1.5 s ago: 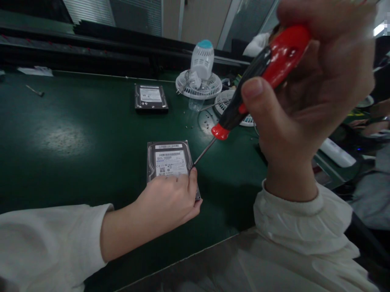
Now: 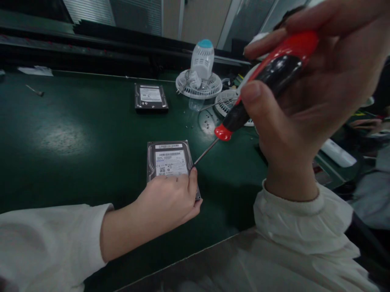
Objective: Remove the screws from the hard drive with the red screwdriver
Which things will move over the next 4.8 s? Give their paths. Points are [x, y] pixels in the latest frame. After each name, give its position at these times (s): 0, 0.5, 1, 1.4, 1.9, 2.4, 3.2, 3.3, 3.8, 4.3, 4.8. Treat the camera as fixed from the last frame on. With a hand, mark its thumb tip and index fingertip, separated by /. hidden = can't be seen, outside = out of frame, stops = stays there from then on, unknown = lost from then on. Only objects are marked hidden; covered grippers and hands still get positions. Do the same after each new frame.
red and black screwdriver: [251, 99] [245, 96] [245, 98] [243, 98] [245, 99] [244, 98] [250, 103] [251, 104] [248, 104] [247, 96] [235, 96]
right hand: [254, 86]/[296, 20] [289, 67]/[286, 6] [259, 82]/[280, 21] [275, 78]/[278, 19] [278, 67]/[287, 17] [271, 80]/[277, 15] unknown

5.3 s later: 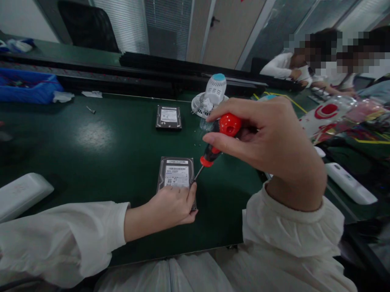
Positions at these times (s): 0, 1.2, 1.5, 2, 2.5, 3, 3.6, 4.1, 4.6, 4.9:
red and black screwdriver: [214, 148] [227, 147] [225, 146] [224, 148] [225, 149] [225, 147] [225, 145] [227, 147] stops
right hand: [208, 138]/[210, 129] [227, 144]/[217, 120] [224, 147]/[214, 118] [220, 141]/[217, 126] [219, 149]/[214, 124] [219, 136]/[217, 121] [221, 137]/[214, 118] [224, 139]/[223, 124] [223, 142]/[225, 128] [225, 143]/[223, 127]

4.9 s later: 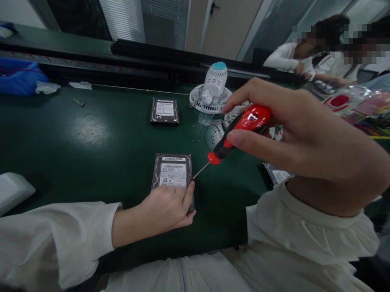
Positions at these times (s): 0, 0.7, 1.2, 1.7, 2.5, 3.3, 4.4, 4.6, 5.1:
right hand: [227, 137]/[225, 119] [224, 133]/[226, 118] [218, 128]/[214, 111] [219, 126]/[216, 116] [227, 130]/[213, 111] [226, 135]/[219, 107] [227, 131]/[227, 120] [228, 139]/[223, 117] [231, 140]/[233, 127]

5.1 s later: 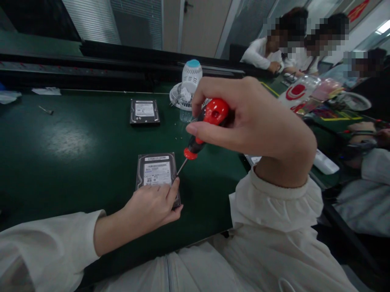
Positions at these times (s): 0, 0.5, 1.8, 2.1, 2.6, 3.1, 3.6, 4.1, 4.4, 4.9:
right hand: [196, 130]/[198, 118] [194, 129]/[195, 115] [194, 123]/[191, 115] [194, 118]/[192, 98] [190, 123]/[191, 113] [198, 136]/[190, 121] [194, 124]/[196, 105] [192, 132]/[189, 116] [194, 130]/[188, 118] [190, 121]/[194, 116]

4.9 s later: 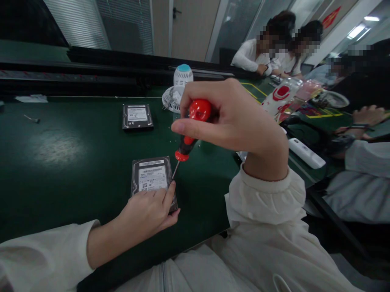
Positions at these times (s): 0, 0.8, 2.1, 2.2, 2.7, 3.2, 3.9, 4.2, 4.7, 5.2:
red and black screwdriver: [187, 142] [188, 142] [192, 145] [193, 145] [193, 143] [198, 146] [194, 147] [201, 148] [205, 150] [223, 151]
right hand: [181, 127]/[185, 122] [188, 135]/[181, 118] [194, 135]/[185, 122] [188, 128]/[187, 119] [187, 131]/[190, 119] [187, 131]/[192, 121] [185, 147]/[183, 122] [197, 143]/[200, 130] [199, 147]/[204, 128] [226, 156]/[228, 146]

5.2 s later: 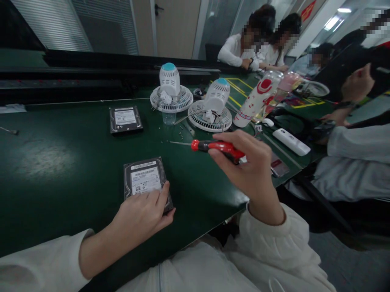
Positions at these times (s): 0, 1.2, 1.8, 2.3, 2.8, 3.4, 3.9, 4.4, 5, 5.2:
red and black screwdriver: [210, 147] [203, 178] stops
hard drive with white label: [147, 186] [147, 186] [140, 167] [141, 169] [144, 173] stops
small screw: hidden hidden hidden hidden hidden hidden [187, 149] [170, 187] [166, 192] [166, 192]
left hand: [170, 205]/[167, 184] [164, 209]/[165, 198] [156, 186]/[157, 178] [151, 191]/[159, 184] [152, 199]/[163, 189] [152, 199]/[164, 189] [154, 200]/[165, 191] [156, 204]/[165, 199] stops
right hand: [213, 151]/[215, 141] [186, 147]/[187, 139] unknown

